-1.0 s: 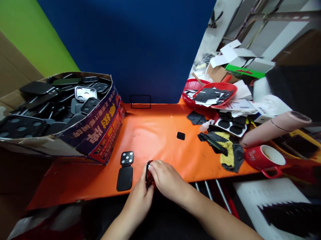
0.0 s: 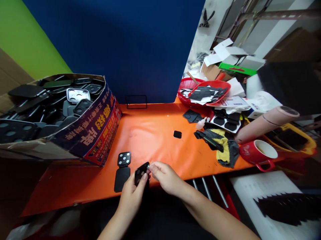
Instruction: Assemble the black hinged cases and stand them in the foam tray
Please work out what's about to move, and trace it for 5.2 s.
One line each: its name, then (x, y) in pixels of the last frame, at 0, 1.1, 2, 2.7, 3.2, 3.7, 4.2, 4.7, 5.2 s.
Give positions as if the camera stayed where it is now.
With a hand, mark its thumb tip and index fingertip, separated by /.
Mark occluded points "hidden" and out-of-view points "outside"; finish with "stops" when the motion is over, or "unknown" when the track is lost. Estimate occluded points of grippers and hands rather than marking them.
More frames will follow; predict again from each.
black hinged case: (142, 175) (141, 171) (137, 174) (137, 169) stops
black hinged case: (16, 130) (16, 130) (16, 130) (16, 130) (16, 130) (86, 152) (135, 167) (146, 169) (151, 164)
stack of silver disc magnets: (149, 168) (152, 168) (150, 170) hidden hidden (159, 162) (157, 177) (156, 165) (151, 171)
left hand: (147, 173)/(148, 166) (143, 167)/(144, 164) (138, 165)/(137, 157) (139, 177)/(138, 161) (33, 144)/(20, 130) unknown
right hand: (151, 164)/(149, 174) (154, 165)/(151, 174) (150, 168)/(149, 174) (138, 165)/(141, 166) (147, 159)/(146, 156) (149, 159)/(148, 161) (144, 176)/(150, 183) (157, 166)/(154, 170) (150, 173)/(152, 175)

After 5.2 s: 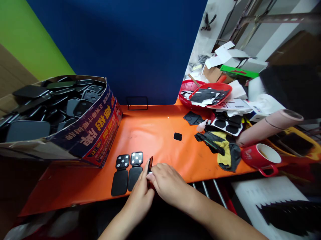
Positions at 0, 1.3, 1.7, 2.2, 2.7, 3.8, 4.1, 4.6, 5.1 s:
black hinged case: (150, 167) (154, 169) (156, 173) (158, 171) (152, 175) (153, 177) (155, 178) (157, 179) (159, 182)
stack of silver disc magnets: (150, 173) hidden hidden hidden (161, 171) (167, 171) (171, 169) (167, 174) (166, 168)
left hand: (151, 186)/(151, 161) (159, 184)/(159, 173) (160, 182)/(156, 164) (162, 183)/(163, 177) (156, 173)/(155, 167) (157, 178)/(156, 169) (157, 181)/(158, 172) (160, 182)/(160, 173) (162, 191)/(164, 179)
right hand: (149, 176)/(151, 178) (153, 173)/(155, 179) (160, 170)/(159, 175) (156, 177)/(160, 184) (163, 171)/(158, 178) (165, 172)/(164, 177) (167, 172)/(163, 171) (163, 175)/(162, 177) (158, 184)/(162, 170)

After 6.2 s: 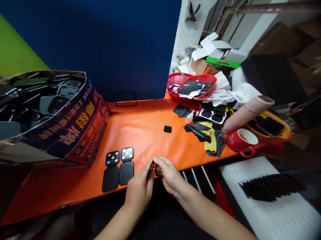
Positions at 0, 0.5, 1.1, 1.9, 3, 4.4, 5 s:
black hinged case: (151, 170) (147, 164) (141, 165) (151, 164) (146, 161) (140, 163) (140, 163)
stack of silver disc magnets: (149, 163) (148, 163) (153, 156) hidden hidden (173, 172) (185, 172)
left hand: (152, 172)/(155, 162) (148, 171)/(151, 163) (141, 156)/(142, 156) (151, 171)/(157, 161) (137, 167)/(138, 155) (155, 184)/(157, 179) (172, 185)/(173, 188)
right hand: (155, 155)/(157, 165) (148, 165)/(148, 170) (154, 154)/(150, 162) (156, 155)/(157, 164) (150, 155)/(151, 160) (175, 172)/(170, 170) (187, 175)/(185, 170)

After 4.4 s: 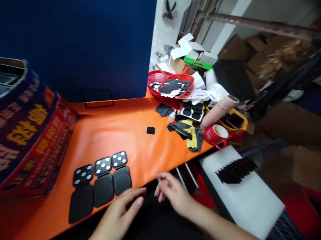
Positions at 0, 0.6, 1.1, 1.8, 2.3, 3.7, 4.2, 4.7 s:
black hinged case: hidden hidden hidden hidden hidden hidden (98, 205) (117, 187)
stack of silver disc magnets: (160, 179) (171, 174) (168, 181) (162, 192) (154, 197) hidden (138, 188) (135, 187)
stack of silver disc magnets: hidden (156, 196) (153, 195) (150, 194) (142, 186) hidden hidden hidden
left hand: (140, 199)/(142, 190) (159, 192)/(160, 194) (152, 188)/(154, 192) (150, 194)/(152, 202) (144, 184)/(148, 188) unknown
right hand: (161, 179)/(156, 176) (174, 176)/(171, 172) (168, 172)/(165, 177) (165, 192)/(161, 194) (155, 199)/(153, 204) unknown

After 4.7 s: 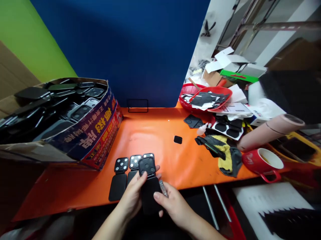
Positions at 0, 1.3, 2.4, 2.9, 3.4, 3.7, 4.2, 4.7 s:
black hinged case: (149, 182) (148, 184) (159, 184) (160, 182) (162, 186) (161, 189) (162, 183) (166, 185)
stack of silver disc magnets: (163, 189) (183, 195) (165, 188) (177, 195) (180, 195) (167, 185) (165, 191) (168, 192)
left hand: (144, 167)/(152, 163) (153, 183)/(153, 172) (158, 200)/(159, 175) (161, 199)/(159, 173) (165, 200)/(164, 177) (166, 201)/(169, 185) (162, 204)/(163, 172) (166, 202)/(166, 175)
right hand: (153, 194)/(152, 193) (173, 195)/(171, 185) (158, 194)/(162, 193) (162, 193)/(163, 196) (162, 196)/(163, 202) (167, 183)/(162, 191) (168, 192)/(167, 198) (169, 195)/(168, 197)

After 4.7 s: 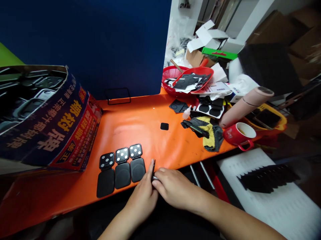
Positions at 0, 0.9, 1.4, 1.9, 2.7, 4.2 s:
black hinged case: (153, 171) (157, 174) (160, 174) (148, 174) (152, 176) (146, 169)
stack of silver disc magnets: (155, 178) (160, 171) (163, 175) (167, 181) (170, 193) (162, 171)
left hand: (154, 187)/(153, 162) (157, 178)/(158, 167) (156, 185)/(161, 175) (151, 173)/(155, 168) (149, 174)/(155, 169) (141, 152)/(149, 154)
right hand: (155, 180)/(155, 182) (161, 170)/(161, 180) (158, 174)/(165, 182) (156, 168)/(159, 181) (162, 166)/(159, 178) (156, 174)/(161, 181)

